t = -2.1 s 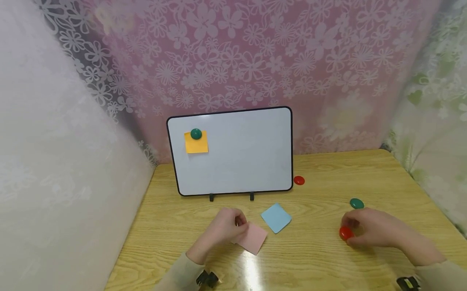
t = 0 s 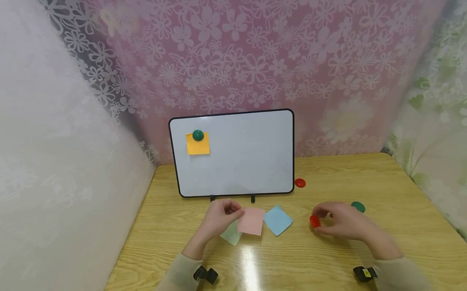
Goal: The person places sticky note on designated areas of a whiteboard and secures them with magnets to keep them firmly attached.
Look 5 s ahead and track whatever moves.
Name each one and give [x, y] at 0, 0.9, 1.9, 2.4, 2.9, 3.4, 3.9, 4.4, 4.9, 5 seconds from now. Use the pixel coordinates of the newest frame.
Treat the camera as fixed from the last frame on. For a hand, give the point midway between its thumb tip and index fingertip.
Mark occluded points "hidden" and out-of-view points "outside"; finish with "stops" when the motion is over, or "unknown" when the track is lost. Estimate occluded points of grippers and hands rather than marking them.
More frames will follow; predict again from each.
pink sticky note: [251, 221] [249, 211] [247, 203] [243, 197] [242, 192] [242, 191] [242, 185] [241, 178] [239, 170] [239, 168]
red round magnet: [315, 221] [297, 212] [282, 203] [275, 195] [267, 189] [262, 186] [256, 181] [252, 172] [246, 163] [244, 162]
left hand: [248, 212] [245, 204] [243, 197] [240, 191] [239, 187] [238, 185] [238, 179] [237, 172] [236, 164] [235, 162]
right hand: [317, 224] [301, 215] [288, 205] [280, 198] [271, 192] [266, 188] [261, 182] [257, 174] [250, 165] [249, 163]

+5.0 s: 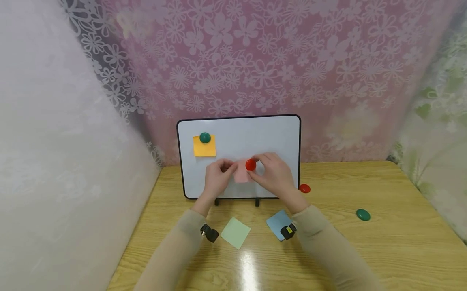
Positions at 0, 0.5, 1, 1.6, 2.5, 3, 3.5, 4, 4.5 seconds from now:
pink sticky note: [244, 171] [242, 165] [242, 159] [239, 153] [237, 147] stops
red round magnet: [250, 165] [249, 159] [248, 154] [245, 147] [241, 138] stops
left hand: [241, 165] [240, 159] [239, 152] [236, 146] [235, 140] stops
right hand: [255, 167] [254, 160] [253, 154] [251, 148] [247, 138] stops

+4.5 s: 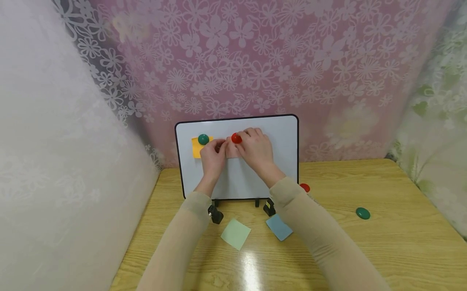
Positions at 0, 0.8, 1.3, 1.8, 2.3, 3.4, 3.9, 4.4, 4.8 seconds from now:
left hand: [232, 140] [230, 147] [236, 161] [243, 181] [241, 195] [255, 215] [257, 219] [268, 218] [279, 220]
right hand: [243, 139] [243, 149] [251, 159] [260, 173] [269, 185] [296, 190] [304, 194] [312, 193] [316, 190]

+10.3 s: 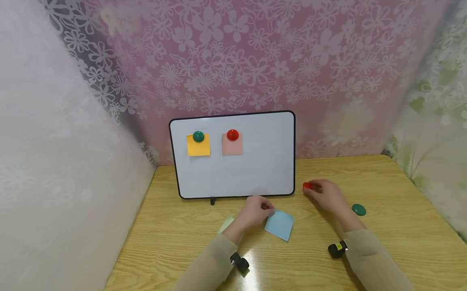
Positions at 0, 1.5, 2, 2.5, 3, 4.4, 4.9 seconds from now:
blue sticky note: [279, 225] [274, 222] [271, 219] [267, 217] [263, 217] [240, 213] [232, 211]
red round magnet: [307, 187] [310, 191] [309, 193] [305, 195] [300, 197] [275, 201] [261, 203]
left hand: [279, 211] [271, 208] [268, 206] [263, 205] [258, 206] [235, 203] [226, 203]
right hand: [310, 186] [312, 192] [311, 194] [308, 195] [304, 198] [278, 202] [264, 204]

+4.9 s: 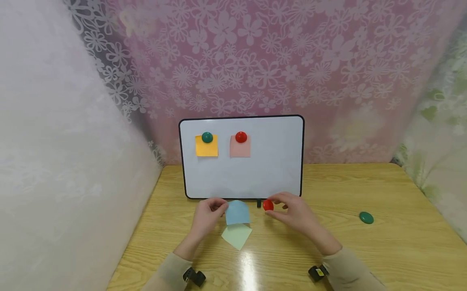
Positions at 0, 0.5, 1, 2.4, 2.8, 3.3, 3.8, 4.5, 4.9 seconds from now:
blue sticky note: [238, 213] [234, 206] [228, 198] [220, 187] [219, 184] stops
red round magnet: [268, 205] [253, 200] [238, 190] [223, 178] [221, 174] stops
left hand: [233, 204] [229, 198] [225, 190] [219, 176] stops
right hand: [271, 206] [256, 201] [242, 191] [227, 178] [225, 175] stops

